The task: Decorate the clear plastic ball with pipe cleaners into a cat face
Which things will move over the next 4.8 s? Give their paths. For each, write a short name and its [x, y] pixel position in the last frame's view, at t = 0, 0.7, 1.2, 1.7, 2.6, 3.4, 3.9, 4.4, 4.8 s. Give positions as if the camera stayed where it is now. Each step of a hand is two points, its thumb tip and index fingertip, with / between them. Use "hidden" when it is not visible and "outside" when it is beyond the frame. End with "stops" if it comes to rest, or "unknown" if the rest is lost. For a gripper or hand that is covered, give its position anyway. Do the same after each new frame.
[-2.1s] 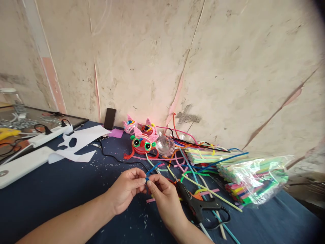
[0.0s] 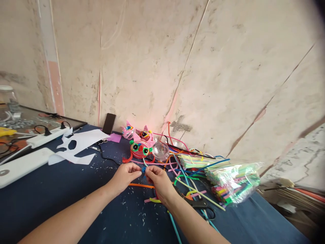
small blue pipe cleaner coil: [144, 170] [142, 172] [141, 167] [144, 173] [146, 195] [143, 193] stops
black hot glue gun: [197, 205] [197, 205] [197, 205] [197, 205] [214, 184] [179, 154] [163, 150] [161, 151] [160, 152]
left hand: [142, 173]/[141, 172] [142, 174]/[139, 176] [141, 169]/[138, 170] [146, 176]/[142, 177] [147, 196]/[144, 197] [136, 152]/[131, 144] [141, 152]/[132, 137] [143, 154]/[134, 139] [143, 154]/[134, 139]
right hand: [144, 168]/[146, 174] [149, 168]/[148, 161] [220, 145]/[219, 155] [219, 143]/[226, 153] [205, 188]/[200, 188] [172, 158]/[169, 167] [159, 153]/[157, 162] [158, 155]/[157, 163] [157, 156]/[158, 164]

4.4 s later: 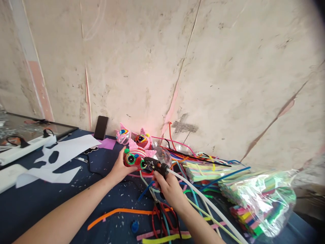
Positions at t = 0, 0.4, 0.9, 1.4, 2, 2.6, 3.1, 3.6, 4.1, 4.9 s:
small blue pipe cleaner coil: [135, 226] [135, 226] [135, 226] [135, 226] [135, 226] [135, 226] [135, 226] [132, 227] [129, 228] [141, 159]
black hot glue gun: [157, 167] [155, 167] [156, 168] [156, 168] [156, 169] [172, 165] [202, 227] [206, 232] stops
right hand: [154, 170]/[154, 180] [153, 171]/[155, 182] [155, 172]/[153, 178] [155, 172]/[154, 180] [154, 172]/[153, 178] [166, 171]/[160, 170] outside/[203, 222] [134, 229]/[136, 231] [133, 233]/[129, 231] [144, 159]/[141, 158]

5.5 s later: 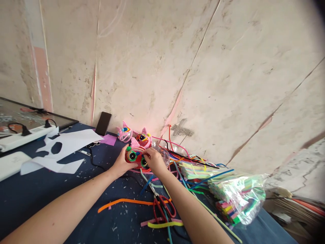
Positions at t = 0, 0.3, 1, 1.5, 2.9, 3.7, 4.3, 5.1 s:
red and pink cat face ball with green eyes: [138, 157] [138, 157] [138, 157] [136, 153] [134, 175] [136, 176] [134, 174] [132, 174]
left hand: [138, 164]/[129, 144] [138, 164]/[129, 144] [139, 165]/[129, 144] [136, 157]/[127, 142] [134, 176]/[125, 158] [135, 180]/[123, 158] [133, 177]/[123, 158] [124, 162]/[123, 160]
right hand: [146, 155]/[141, 155] [148, 153]/[143, 152] [145, 157]/[141, 158] [149, 156]/[148, 156] [140, 177]/[140, 175] [141, 176]/[139, 174] [138, 177]/[138, 176] [144, 174]/[140, 174]

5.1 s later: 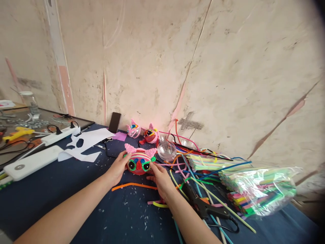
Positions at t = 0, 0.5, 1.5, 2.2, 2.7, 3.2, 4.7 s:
left hand: [131, 152]/[132, 151] [127, 148]/[135, 152] [142, 172]/[137, 153] [139, 162]/[135, 151] [140, 164]/[128, 148] [141, 162]/[130, 149] [129, 149]/[131, 155]
right hand: [150, 162]/[147, 163] [154, 159]/[151, 164] [152, 159]/[149, 166] [149, 161]/[147, 164] [144, 165]/[144, 167] [144, 163]/[144, 168] [159, 158]/[158, 167]

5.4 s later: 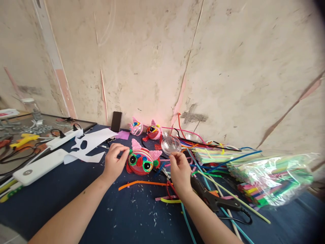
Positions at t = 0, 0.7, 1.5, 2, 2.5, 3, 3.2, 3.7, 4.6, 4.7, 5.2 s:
left hand: [128, 149]/[129, 151] [143, 167]/[147, 159] [139, 160]/[141, 152] [139, 160]/[140, 151] [139, 161]/[141, 151] [140, 162]/[141, 153] [141, 165]/[143, 152] [143, 166]/[146, 156] [140, 166]/[143, 155] [139, 165]/[142, 154] [139, 163]/[141, 153]
right hand: [171, 154]/[171, 155] [148, 164]/[145, 167] [195, 144]/[194, 153] [177, 147]/[179, 155] [164, 156]/[164, 156] [159, 162]/[156, 159] [158, 162]/[154, 158] [155, 164]/[147, 157] [158, 159]/[155, 157] [159, 158]/[158, 160] [166, 153]/[166, 159]

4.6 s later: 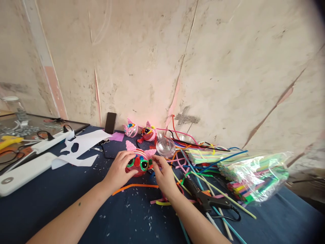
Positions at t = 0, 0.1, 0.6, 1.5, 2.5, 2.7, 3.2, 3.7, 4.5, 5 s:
red and pink cat face ball with green eyes: [139, 161] [139, 160] [137, 161] [137, 161] [139, 159] [139, 161] [139, 163] [138, 163] [140, 159] [139, 148]
left hand: [135, 168]/[138, 157] [134, 167]/[137, 156] [134, 165]/[136, 155] [128, 152]/[124, 147] [138, 168]/[126, 148] [136, 168]/[131, 153] [133, 163]/[133, 161] [109, 143]/[112, 148] [136, 168]/[136, 153] [129, 153]/[137, 149]
right hand: [154, 161]/[150, 159] [154, 160]/[153, 162] [161, 155]/[161, 160] unknown

